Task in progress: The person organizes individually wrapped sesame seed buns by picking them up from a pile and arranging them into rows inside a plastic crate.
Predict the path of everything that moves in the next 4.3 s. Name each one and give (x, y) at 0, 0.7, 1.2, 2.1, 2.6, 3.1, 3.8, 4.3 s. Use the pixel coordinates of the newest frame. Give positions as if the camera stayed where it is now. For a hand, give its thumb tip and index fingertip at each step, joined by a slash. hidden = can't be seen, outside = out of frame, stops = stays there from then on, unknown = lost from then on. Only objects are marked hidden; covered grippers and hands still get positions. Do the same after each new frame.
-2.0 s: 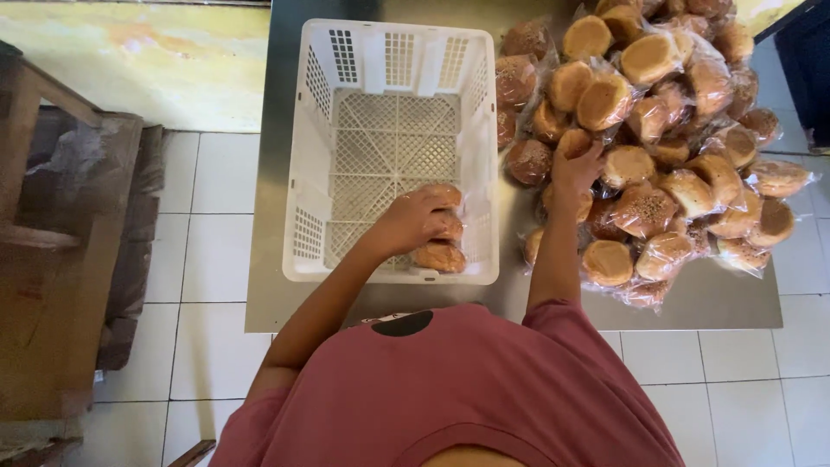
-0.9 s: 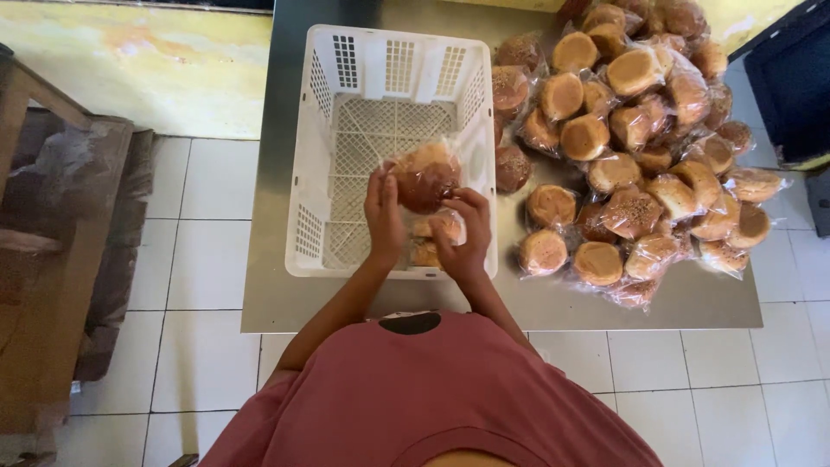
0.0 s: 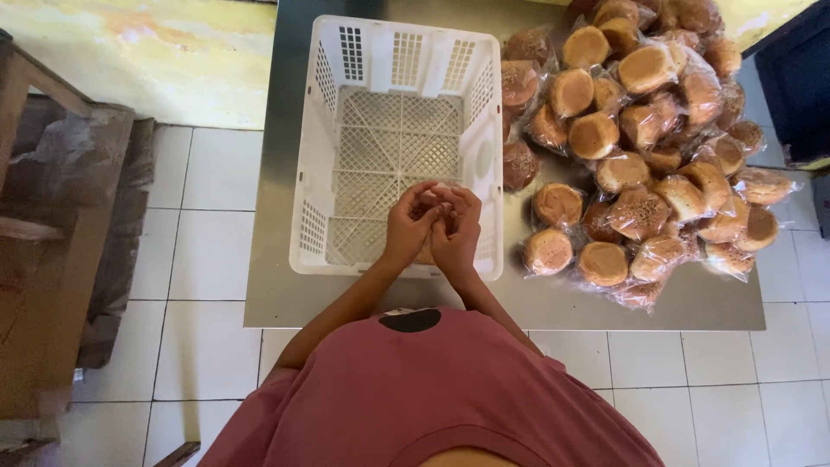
wrapped sesame seed bun: (432, 208) (445, 208) (440, 211) (440, 237) (413, 209) (443, 200) (430, 235) (432, 230)
left hand: (441, 206)/(437, 185) (448, 216)/(452, 186) (391, 176)/(385, 146) (401, 189)/(413, 198) (354, 176)/(379, 187) (380, 192)/(388, 177) (401, 194)/(409, 196) (382, 191)/(402, 201)
right hand: (439, 214)/(453, 189) (472, 221)/(471, 190) (488, 192)/(465, 184) (496, 216)/(485, 217) (483, 208)/(478, 198) (494, 195)/(482, 189) (473, 213)/(468, 214) (487, 207)/(481, 212)

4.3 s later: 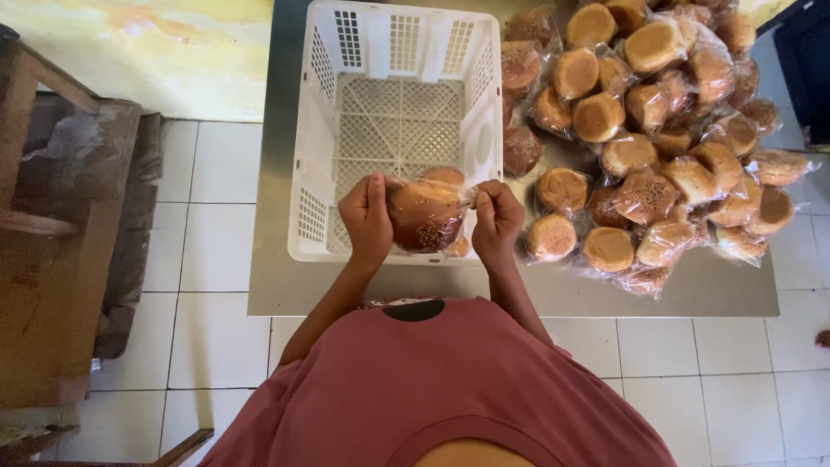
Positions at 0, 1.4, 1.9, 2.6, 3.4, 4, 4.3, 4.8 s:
wrapped sesame seed bun: (427, 215) (432, 214) (423, 214) (428, 210) (442, 133) (446, 134) (442, 142) (441, 146)
left hand: (375, 176)/(396, 186) (389, 180)/(392, 180) (367, 176)/(374, 179) (376, 169)/(375, 186) (388, 104)/(390, 106) (426, 120)/(432, 136) (429, 133)/(427, 153) (433, 148)/(429, 165)
right hand: (483, 191)/(477, 197) (472, 197)/(470, 183) (469, 197)/(464, 185) (471, 175)/(466, 184) (448, 178)/(463, 128) (464, 131)/(463, 119) (459, 137)/(457, 129) (445, 151)/(456, 145)

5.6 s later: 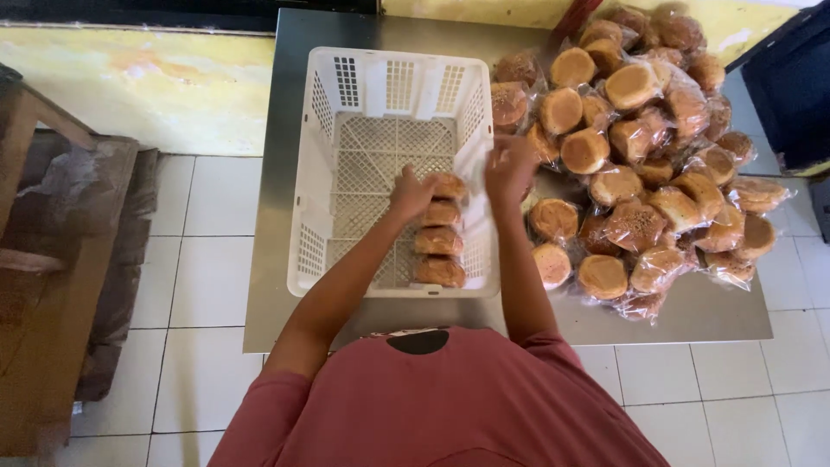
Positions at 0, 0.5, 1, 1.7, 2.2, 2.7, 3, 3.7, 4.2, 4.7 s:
wrapped sesame seed bun: (508, 179) (506, 173) (503, 175) (437, 205) (391, 198) (385, 206) (383, 214) (412, 217) (411, 203) (429, 229)
left hand: (437, 178)/(406, 165) (428, 235)/(423, 218) (420, 259)/(410, 243) (422, 232)/(404, 191) (341, 221)/(345, 186) (336, 222)/(343, 194) (320, 222)/(344, 200) (361, 216)/(378, 192) (396, 245)/(376, 198) (392, 276)/(398, 214)
right hand: (493, 149)/(495, 141) (489, 181)/(512, 159) (491, 182)/(516, 161) (424, 234)/(453, 213) (429, 233)/(427, 229) (406, 252)/(410, 259) (403, 267)/(409, 269) (455, 226)/(458, 222) (459, 232)/(459, 221) (479, 261)/(475, 253)

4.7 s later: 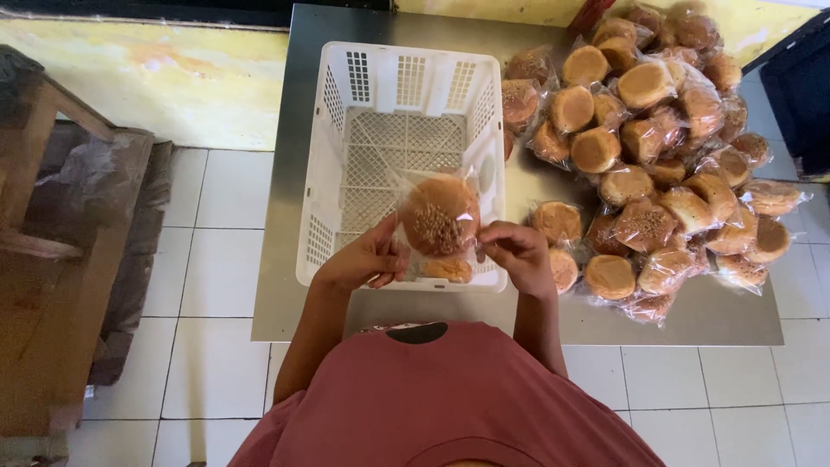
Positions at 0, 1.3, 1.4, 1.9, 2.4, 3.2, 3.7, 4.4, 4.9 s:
wrapped sesame seed bun: (438, 215) (423, 248) (423, 248) (422, 237) (441, 193) (456, 136) (443, 144) (439, 150) (443, 153)
left hand: (400, 262)/(408, 202) (383, 206)/(392, 209) (381, 206)/(392, 212) (378, 203)/(391, 206) (441, 204)/(403, 158) (447, 132)/(424, 115) (444, 138)/(422, 160) (443, 147)/(429, 156) (450, 144)/(417, 142)
right hand: (487, 249)/(483, 240) (476, 217)/(496, 212) (476, 217)/(495, 213) (462, 206)/(435, 211) (498, 176)/(479, 164) (456, 168)/(468, 135) (452, 147)/(453, 148) (443, 168)/(448, 157) (513, 121)/(517, 114)

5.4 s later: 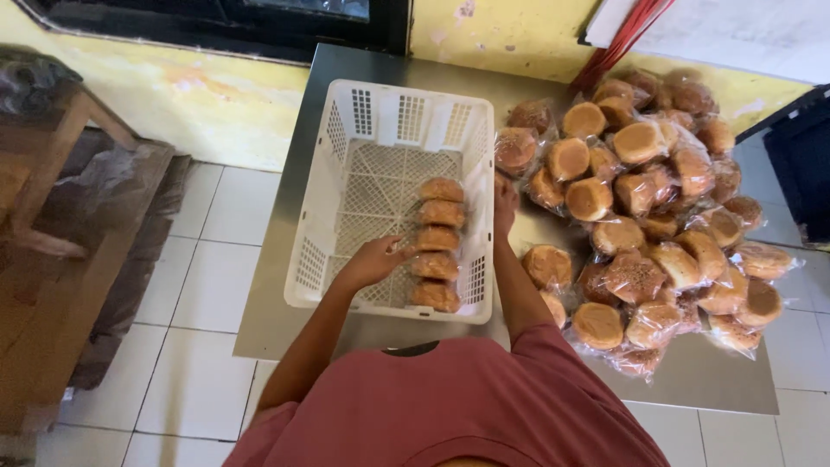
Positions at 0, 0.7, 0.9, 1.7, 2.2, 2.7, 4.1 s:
wrapped sesame seed bun: (502, 188) (519, 203) (458, 222) (406, 259) (404, 255) (402, 258) (395, 235)
left hand: (414, 255)/(401, 238) (449, 256)/(441, 219) (445, 257)/(430, 210) (386, 238)/(387, 234) (370, 231)/(374, 239) (365, 229)/(370, 239) (341, 228)/(353, 233)
right hand: (494, 186)/(505, 180) (517, 222)/(547, 210) (448, 247)/(484, 232) (437, 238)/(429, 237) (439, 249)/(439, 234) (438, 254)/(440, 239) (432, 243)/(427, 249)

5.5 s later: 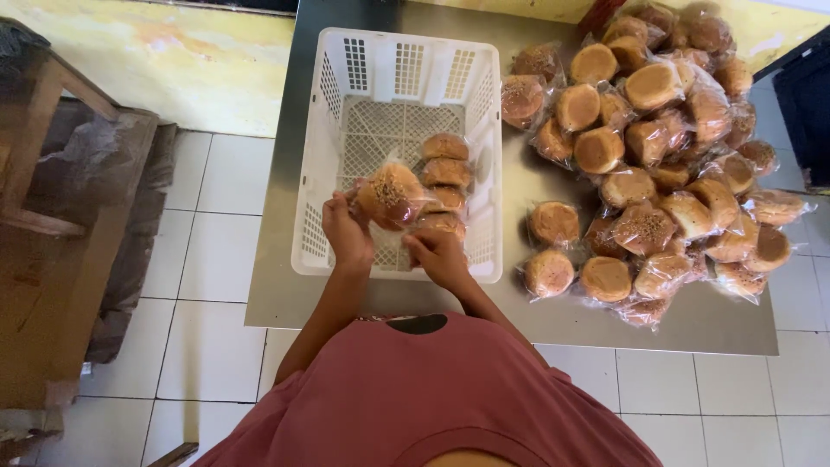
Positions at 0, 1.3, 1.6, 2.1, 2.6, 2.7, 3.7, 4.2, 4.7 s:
wrapped sesame seed bun: (390, 196) (434, 106) (441, 119) (445, 126) (451, 128) stops
wrapped sesame seed bun: (523, 100) (523, 100) (523, 100) (523, 100) (524, 105) (528, 111) (466, 187) (440, 194) (461, 202)
left hand: (335, 194)/(347, 196) (435, 119)/(427, 93) (437, 122)/(435, 108) (443, 132)/(428, 110) (442, 207)/(446, 197) (434, 221)/(438, 197) (463, 230)/(439, 181) (429, 215)/(406, 178) (436, 230)/(425, 200)
right hand: (405, 241)/(401, 250) (453, 106)/(447, 88) (448, 125)/(452, 109) (454, 107)/(449, 92) (502, 110)/(519, 88) (506, 115)/(522, 94) (464, 213)/(491, 186) (476, 214)/(462, 232) (502, 217)/(499, 219)

